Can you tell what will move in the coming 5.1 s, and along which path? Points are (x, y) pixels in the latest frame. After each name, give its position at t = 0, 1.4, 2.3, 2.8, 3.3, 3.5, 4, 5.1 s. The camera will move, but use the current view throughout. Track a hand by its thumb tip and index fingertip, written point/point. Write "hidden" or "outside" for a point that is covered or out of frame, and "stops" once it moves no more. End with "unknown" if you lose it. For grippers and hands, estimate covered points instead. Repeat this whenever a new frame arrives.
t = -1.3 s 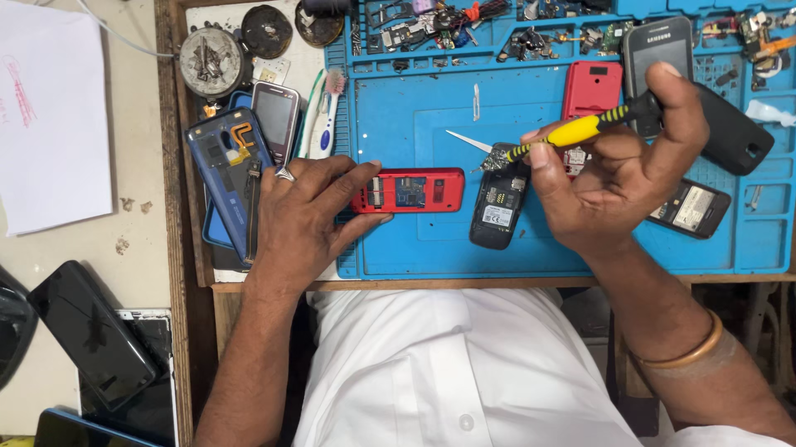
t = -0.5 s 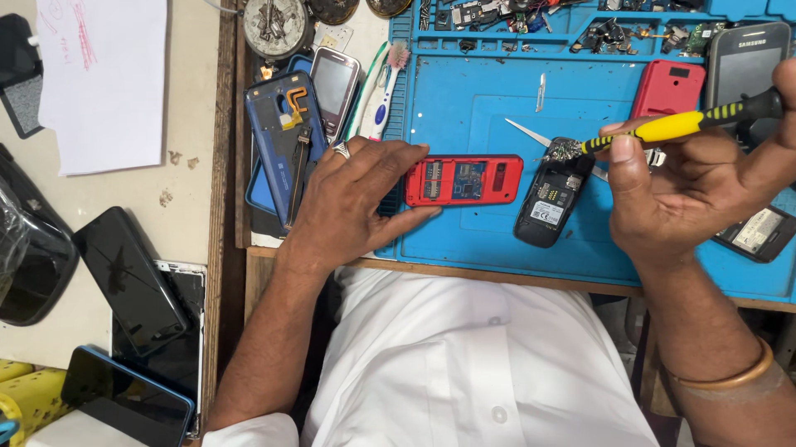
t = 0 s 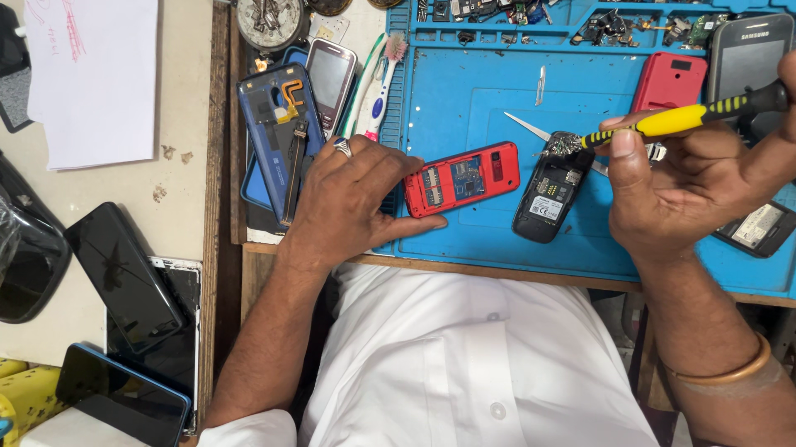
red keypad phone with open back: (461, 179) (463, 165) (461, 165) (461, 165) (461, 165) (461, 165) (464, 189) (447, 187)
yellow and black screwdriver: (673, 119) (659, 126) (670, 122) (666, 122) (654, 129) (652, 136) (673, 125) (678, 122)
dark blue smartphone back housing with orange flex cable: (285, 140) (285, 140) (285, 140) (267, 156) (258, 133) (276, 124) stops
left hand: (440, 228)/(415, 166) (462, 246)/(414, 184) (406, 224)/(388, 140) (338, 183)/(279, 99) (321, 110)/(299, 58) (397, 121)/(363, 55) (483, 210)/(482, 119) (470, 200)/(460, 144)
right hand: (625, 123)/outside (614, 143)/(768, 87) (613, 140)/(692, 117) (612, 130)/(623, 131) (612, 147)/(723, 105) (614, 158)/(726, 101) (628, 144)/(784, 86) (631, 138)/(780, 99)

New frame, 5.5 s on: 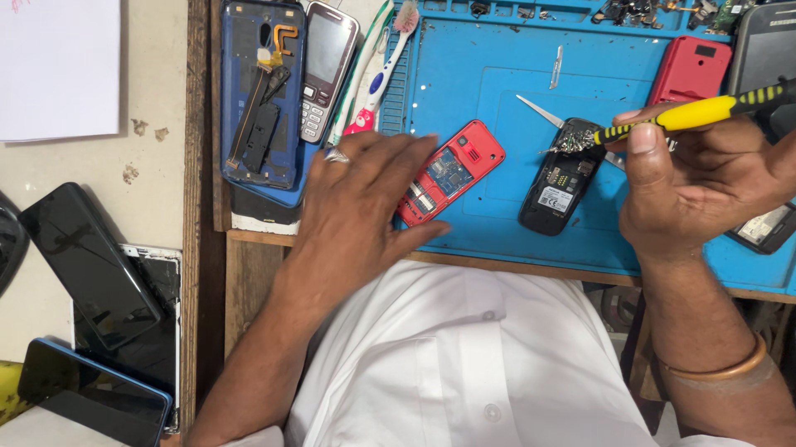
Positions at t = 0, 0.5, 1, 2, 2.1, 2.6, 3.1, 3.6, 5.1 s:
red keypad phone with open back: (449, 174) (450, 173) (455, 173) (471, 166) (474, 167) (481, 174) (482, 178) (481, 176) (427, 228)
yellow and black screwdriver: (698, 113) (695, 114) (695, 113) (693, 112) (694, 113) (690, 113) (692, 111) (690, 113) (569, 171)
left hand: (446, 233)/(430, 145) (439, 229)/(414, 160) (443, 226)/(421, 158) (464, 229)/(425, 147) (466, 233)/(424, 145) (457, 228)/(444, 162) (452, 233)/(435, 147) (446, 220)/(415, 123) (429, 186)/(439, 157)
right hand: (654, 109)/(730, 91) (641, 110)/(634, 108) (639, 117)/(646, 115) (642, 116)/(636, 124) (641, 117)/(636, 124) (639, 114)/(634, 117) (640, 109)/(635, 110) (637, 125)/(630, 126) (537, 179)/(643, 135)

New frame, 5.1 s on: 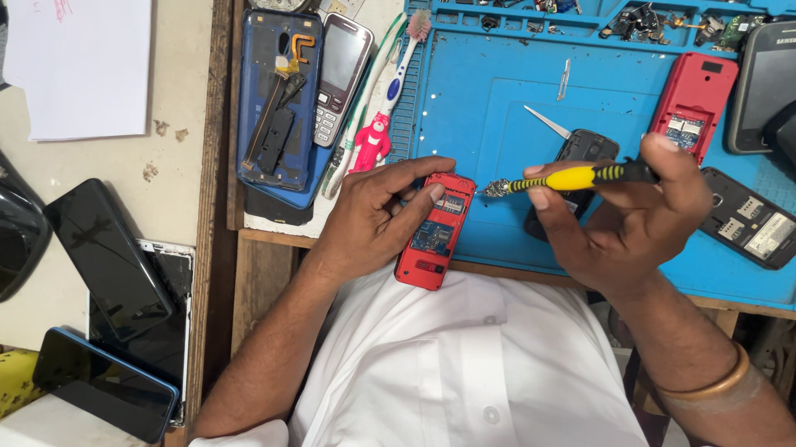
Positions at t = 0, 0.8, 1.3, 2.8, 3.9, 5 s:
red keypad phone with open back: (435, 231) (435, 232) (428, 239) (476, 203) stops
yellow and black screwdriver: (573, 179) (549, 203) (528, 202) (571, 164) (564, 168) (584, 155)
left hand: (438, 190)/(448, 163) (436, 192)/(446, 165) (435, 198)/(447, 173) (496, 256)/(483, 156) (492, 239)/(483, 155) (487, 231)/(484, 159)
right hand: (543, 186)/(644, 145) (521, 206)/(579, 172) (509, 207)/(574, 179) (524, 158)/(604, 96) (526, 157)/(597, 138) (530, 162)/(631, 80)

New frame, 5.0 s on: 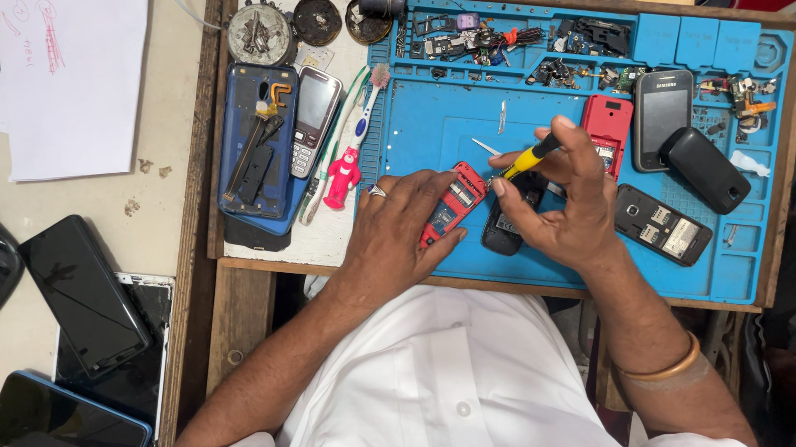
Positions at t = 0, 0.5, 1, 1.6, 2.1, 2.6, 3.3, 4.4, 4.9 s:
red keypad phone with open back: (448, 209) (446, 206) (443, 204) (442, 205) (434, 201) (431, 197) stops
yellow and black screwdriver: (529, 159) (533, 165) (613, 129) (607, 134) (594, 136) (648, 111) (641, 103) (531, 160) (533, 169)
left hand: (460, 238)/(451, 174) (458, 232)/(447, 170) (457, 228)/(443, 168) (456, 231)/(440, 170) (447, 224)/(436, 167) (443, 219)/(442, 168) (454, 222)/(446, 182) (459, 230)/(448, 214) (454, 224)/(448, 214)
right hand: (489, 171)/(552, 97) (494, 176)/(577, 116) (554, 148)/(701, 82) (552, 150)/(686, 90) (540, 150)/(673, 77) (602, 121)/(730, 71) (605, 93)/(724, 29) (503, 176)/(564, 102) (496, 177)/(574, 102)

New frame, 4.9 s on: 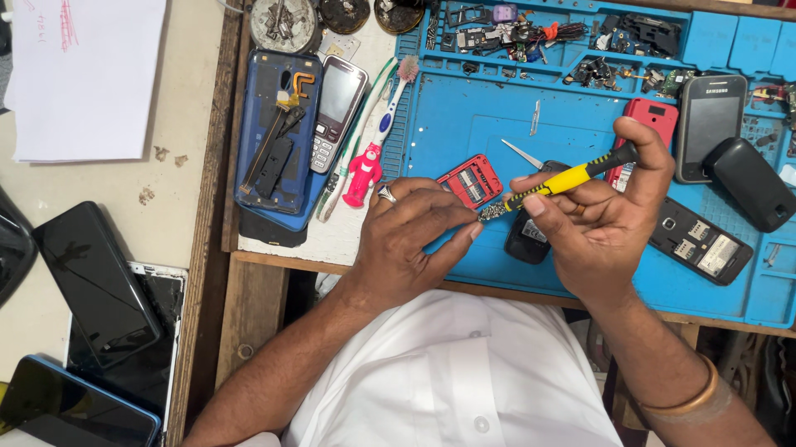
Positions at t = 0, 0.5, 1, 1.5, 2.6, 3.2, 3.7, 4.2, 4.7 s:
yellow and black screwdriver: (568, 179) (565, 188) (561, 196) (578, 189) (647, 155) (587, 203) (589, 211) (586, 216) (613, 197)
left hand: (477, 230)/(472, 220) (477, 230)/(468, 217) (475, 230)/(470, 224) (471, 228)/(468, 220) (454, 224)/(454, 208) (446, 224)/(445, 203) (451, 228)/(451, 207) (454, 230)/(454, 211) (451, 209)/(454, 181)
right hand: (526, 184)/(619, 110) (532, 205)/(619, 146) (534, 210)/(616, 149) (545, 203)/(630, 149) (604, 156)/(706, 97) (551, 217)/(634, 166) (551, 223)/(638, 178) (547, 226)/(633, 180) (567, 204)/(679, 159)

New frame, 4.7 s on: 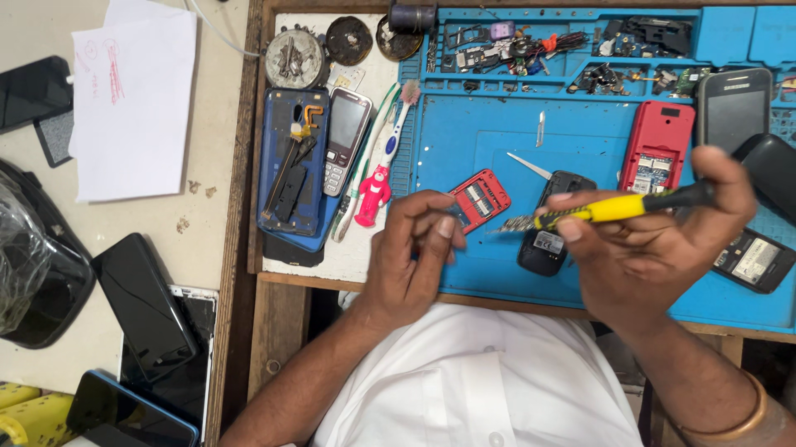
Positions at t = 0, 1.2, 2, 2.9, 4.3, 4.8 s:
red keypad phone with open back: (463, 209) (466, 226) (464, 227) (467, 228) (471, 234) (471, 235)
yellow and black screwdriver: (616, 207) (597, 208) (565, 211) (561, 207) (652, 184) (620, 196)
left hand: (451, 225)/(453, 198) (475, 248)/(473, 200) (474, 252)/(474, 201) (478, 255)/(476, 204) (481, 255)/(483, 213) (482, 257)/(482, 212)
right hand: (570, 216)/(682, 166) (554, 213)/(647, 177) (539, 218)/(596, 178) (531, 212)/(595, 180) (599, 200)/(685, 164) (586, 200)/(679, 164)

